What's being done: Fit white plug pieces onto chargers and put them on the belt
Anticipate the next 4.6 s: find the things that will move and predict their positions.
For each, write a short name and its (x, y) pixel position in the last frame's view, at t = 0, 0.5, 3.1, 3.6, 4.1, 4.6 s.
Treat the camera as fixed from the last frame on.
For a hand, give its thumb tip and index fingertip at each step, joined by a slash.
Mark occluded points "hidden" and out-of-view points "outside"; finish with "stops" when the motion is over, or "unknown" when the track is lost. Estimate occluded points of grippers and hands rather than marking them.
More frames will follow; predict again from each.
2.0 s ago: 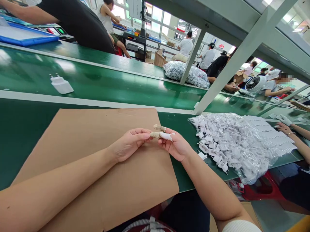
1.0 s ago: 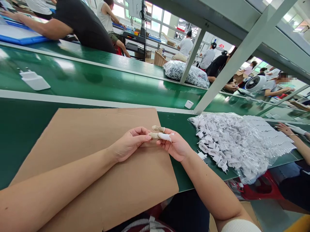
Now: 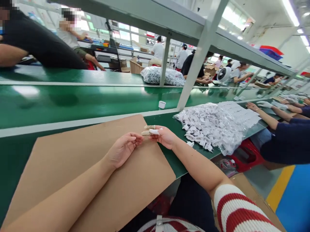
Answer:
right hand: (148, 130)/(146, 128) (189, 139)/(192, 132) unknown

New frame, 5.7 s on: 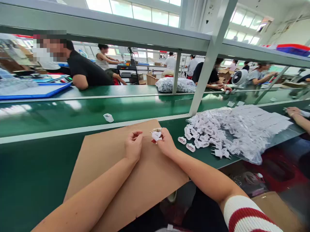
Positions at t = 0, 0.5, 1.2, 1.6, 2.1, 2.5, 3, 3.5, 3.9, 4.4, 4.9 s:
white charger body: (108, 118) (103, 119) (152, 136) (153, 143) (146, 142) (146, 142) (149, 144) (154, 143) (137, 116) (130, 113) (99, 116)
white two-pin plug piece: (156, 135) (154, 140) (161, 130) (154, 139) (148, 140) (148, 140) (151, 141) (155, 140) (136, 112) (129, 110) (97, 113)
left hand: (143, 134)/(142, 133) (107, 117)/(101, 112) (156, 140)/(153, 138) (159, 147)/(157, 146) (157, 147)/(156, 147) (157, 147)/(156, 147) (158, 147)/(156, 148) (160, 146)/(158, 140) (140, 118)/(136, 116) (137, 115)/(123, 108) (155, 130)/(160, 132)
right hand: (154, 137)/(154, 133) (149, 145)/(152, 140) (159, 131)/(159, 128) (160, 141)/(153, 137) (158, 142)/(153, 143) (159, 143)/(157, 145) (160, 143)/(159, 144) (158, 142)/(155, 137) (155, 148)/(150, 139) (155, 150)/(148, 141) (153, 151)/(148, 137)

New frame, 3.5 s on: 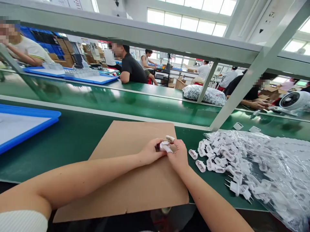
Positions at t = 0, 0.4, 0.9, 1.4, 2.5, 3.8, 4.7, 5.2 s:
white charger body: (163, 147) (156, 116) (151, 112) (109, 105) stops
white two-pin plug piece: (165, 145) (156, 113) (151, 109) (107, 101) stops
left hand: (168, 152)/(168, 145) (158, 119)/(156, 116) (156, 115)/(147, 106) (168, 135)/(172, 138) (170, 149)/(171, 146) (169, 140)/(169, 141) (167, 135)/(168, 135) (166, 134)/(169, 135)
right hand: (167, 147)/(166, 141) (164, 152)/(161, 141) (163, 154)/(159, 143) (160, 155)/(160, 138) (158, 155)/(154, 144) (168, 143)/(162, 146) (191, 131)/(189, 132) (198, 158)/(192, 152)

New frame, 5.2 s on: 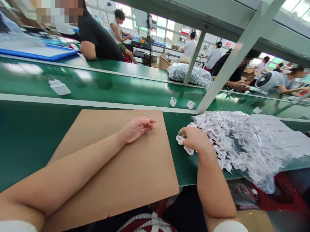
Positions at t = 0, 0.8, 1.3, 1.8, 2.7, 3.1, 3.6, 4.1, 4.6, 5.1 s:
white charger body: (173, 102) (173, 102) (173, 102) (163, 112) (143, 133) (143, 133) (144, 134) (134, 107) (118, 91) (107, 93)
white charger body: (190, 104) (190, 104) (190, 104) (190, 104) (190, 104) (190, 104) (190, 104) (190, 104) (190, 104) (128, 89)
white two-pin plug piece: (180, 139) (152, 138) (156, 139) (168, 125) (149, 132) (149, 133) (149, 132) (133, 104) (116, 87) (105, 88)
white two-pin plug piece: (188, 150) (188, 150) (188, 150) (188, 150) (188, 150) (188, 150) (188, 150) (188, 150) (180, 138) (183, 144)
left hand: (152, 120)/(156, 122) (158, 121)/(158, 120) (165, 103)/(155, 96) unknown
right hand: (188, 142)/(182, 136) (155, 143)/(148, 143) (162, 144)/(154, 141) (163, 127)/(162, 123) (162, 139)/(153, 135) (163, 139)/(154, 135) (163, 139)/(154, 135) (186, 137)/(186, 129) (187, 139)/(179, 138) (189, 144)/(180, 141)

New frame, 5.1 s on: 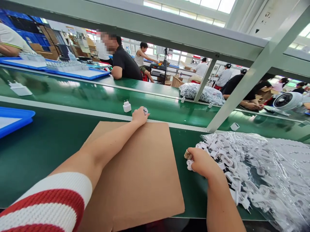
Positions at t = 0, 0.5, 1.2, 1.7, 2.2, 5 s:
white charger body: (145, 111) (160, 149) (149, 143) (150, 144) (148, 146) hidden
white two-pin plug piece: (189, 164) (168, 153) (167, 154) (167, 148) (169, 151) hidden
left hand: (151, 114)/(147, 109) (160, 151)/(160, 139) (156, 151)/(160, 138) (158, 153)/(158, 142) (159, 153)/(157, 148) unknown
right hand: (196, 165)/(187, 160) (169, 156)/(167, 144) (165, 157)/(166, 150) (172, 149)/(170, 138) (168, 152)/(168, 147) (164, 157)/(162, 150)

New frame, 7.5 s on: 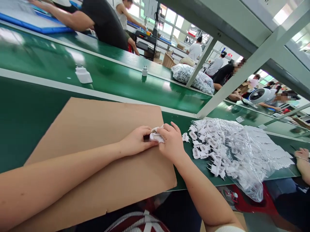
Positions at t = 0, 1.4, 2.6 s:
white charger body: (153, 137) (134, 88) (134, 88)
white two-pin plug piece: (156, 134) (135, 83) (135, 83)
left hand: (159, 142)/(157, 140) (166, 118)/(163, 120) (163, 131)/(164, 136)
right hand: (162, 141)/(153, 133) (159, 139)/(156, 143) (161, 143)/(158, 145)

